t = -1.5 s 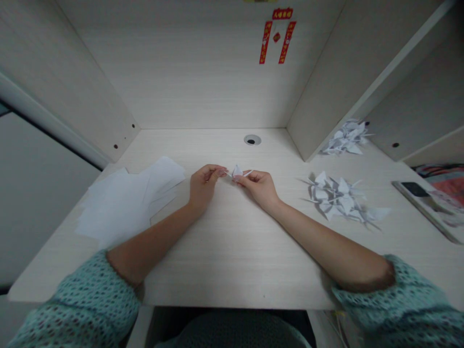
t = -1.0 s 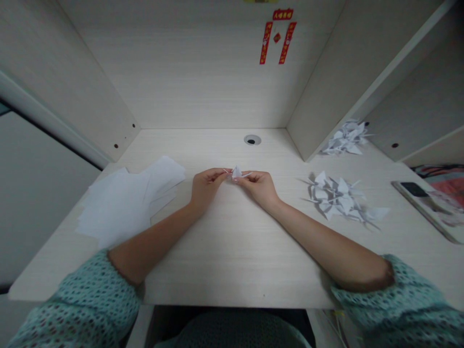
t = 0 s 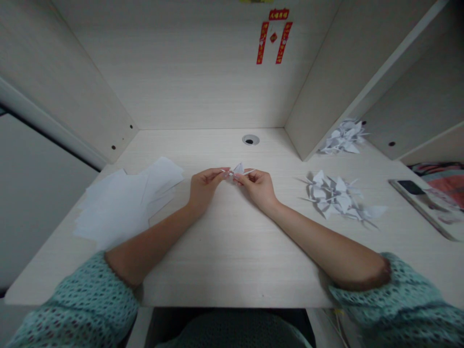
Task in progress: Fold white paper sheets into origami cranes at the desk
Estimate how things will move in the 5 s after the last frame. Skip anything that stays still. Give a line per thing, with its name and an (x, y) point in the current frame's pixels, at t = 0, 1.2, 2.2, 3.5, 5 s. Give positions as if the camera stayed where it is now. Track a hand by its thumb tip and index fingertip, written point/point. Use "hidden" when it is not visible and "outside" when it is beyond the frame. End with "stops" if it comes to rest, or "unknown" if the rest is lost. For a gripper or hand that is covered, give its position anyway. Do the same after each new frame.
left hand: (228, 173)/(229, 172) (233, 179)/(233, 177) (229, 172)/(226, 175) (237, 180)/(234, 188) (238, 187)/(234, 191)
right hand: (233, 174)/(235, 180) (232, 177)/(233, 188) (242, 173)/(237, 168) (249, 179)/(244, 178) (248, 181)/(245, 179)

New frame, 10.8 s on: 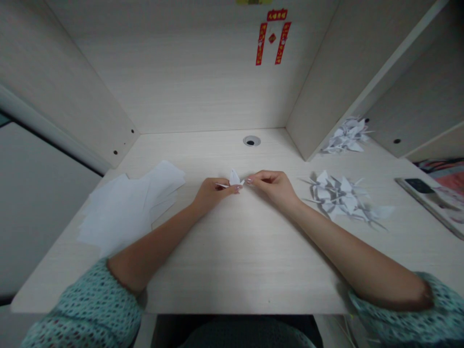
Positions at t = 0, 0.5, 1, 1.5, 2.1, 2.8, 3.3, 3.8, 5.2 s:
white origami crane: (235, 180) (235, 179) (237, 181) (235, 178) (236, 180) (241, 188) (239, 185) stops
left hand: (242, 188)/(237, 194) (242, 188)/(237, 194) (242, 188)/(237, 195) (240, 186)/(236, 193) (241, 188)/(235, 195) (244, 193)/(238, 197) (244, 191)/(231, 190) (234, 178)/(232, 183) (235, 180)/(233, 191)

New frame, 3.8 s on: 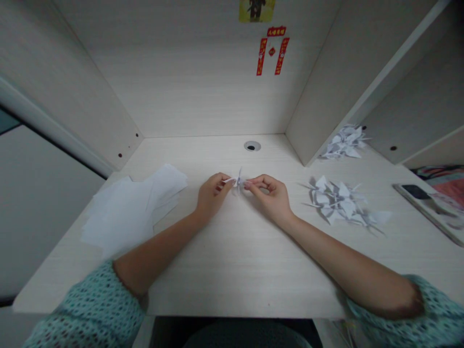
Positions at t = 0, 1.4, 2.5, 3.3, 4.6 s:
left hand: (235, 182)/(233, 187) (236, 184)/(234, 194) (232, 182)/(229, 195) (238, 186)/(233, 196) (238, 181)/(239, 196)
right hand: (246, 184)/(247, 186) (247, 182)/(248, 192) (249, 182)/(250, 193) (247, 185)/(249, 194) (253, 184)/(248, 174)

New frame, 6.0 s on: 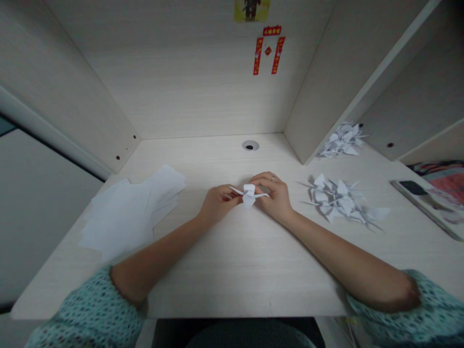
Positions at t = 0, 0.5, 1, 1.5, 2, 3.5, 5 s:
white origami crane: (249, 195) (249, 195) (236, 183) (237, 183) (238, 184) (237, 183) (326, 201)
left hand: (246, 198)/(245, 198) (245, 197)/(245, 197) (232, 185)/(232, 184) (234, 187)/(234, 188) (232, 188)/(235, 188) (234, 187)/(235, 188) (243, 194)/(241, 192)
right hand: (251, 186)/(247, 189) (251, 188)/(252, 199) (243, 186)/(242, 199) (238, 200)/(240, 194) (237, 200)/(237, 197) (239, 197)/(240, 196) (346, 205)/(339, 204)

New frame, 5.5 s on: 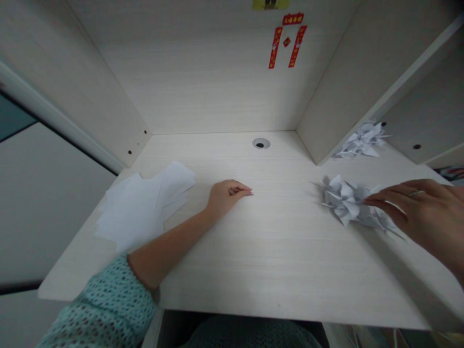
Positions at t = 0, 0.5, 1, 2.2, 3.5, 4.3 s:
white origami crane: (348, 201) (356, 199) hidden (361, 197) stops
white paper sheet: hidden hidden hidden (175, 177) (238, 182) (244, 190)
left hand: (252, 192)/(250, 191) (253, 192)/(250, 191) (252, 191)/(250, 191) (186, 181)/(179, 174) (229, 181)/(224, 180) (240, 189)/(242, 184)
right hand: (373, 204)/(370, 200) (387, 202)/(380, 204) (333, 196)/(326, 189) (250, 202)/(243, 195) (255, 199)/(249, 196) (258, 191)/(256, 186)

